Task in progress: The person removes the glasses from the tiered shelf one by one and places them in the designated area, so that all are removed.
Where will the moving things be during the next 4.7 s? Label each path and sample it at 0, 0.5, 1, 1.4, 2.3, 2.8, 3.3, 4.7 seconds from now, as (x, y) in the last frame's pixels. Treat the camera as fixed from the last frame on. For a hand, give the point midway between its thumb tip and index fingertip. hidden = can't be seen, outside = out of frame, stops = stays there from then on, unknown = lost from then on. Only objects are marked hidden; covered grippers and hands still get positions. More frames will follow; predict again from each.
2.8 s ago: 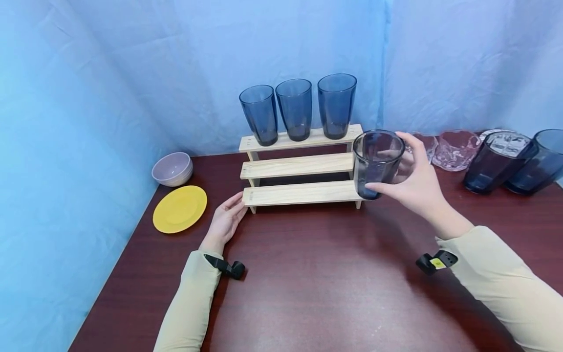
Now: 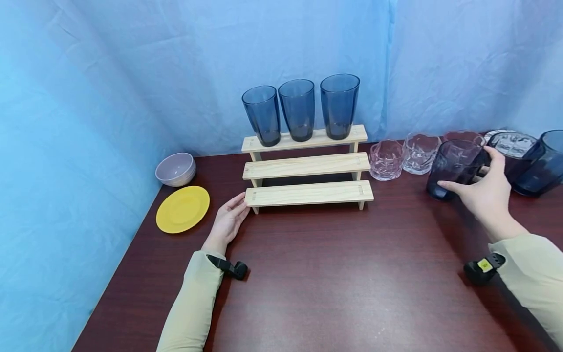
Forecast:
right hand: (465, 160) (470, 160) (472, 161) (474, 163) (424, 166) (392, 141) (378, 129) unknown

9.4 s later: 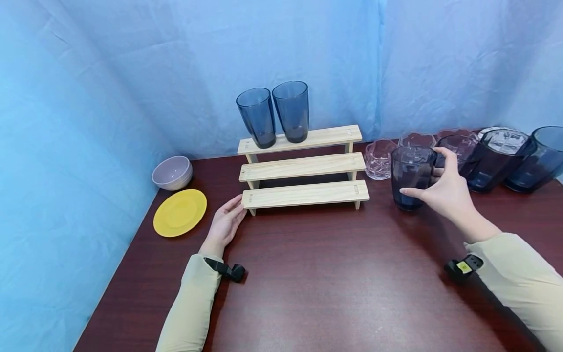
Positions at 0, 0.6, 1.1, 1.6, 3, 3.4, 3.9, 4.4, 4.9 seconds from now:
right hand: (421, 167) (422, 167) (426, 169) (428, 167) (428, 164) (431, 165) (425, 171) (393, 173) (362, 166)

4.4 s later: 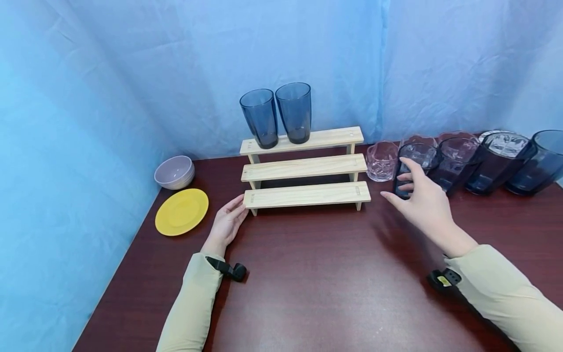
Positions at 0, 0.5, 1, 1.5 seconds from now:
right hand: (395, 174) (364, 167) (342, 145) unknown

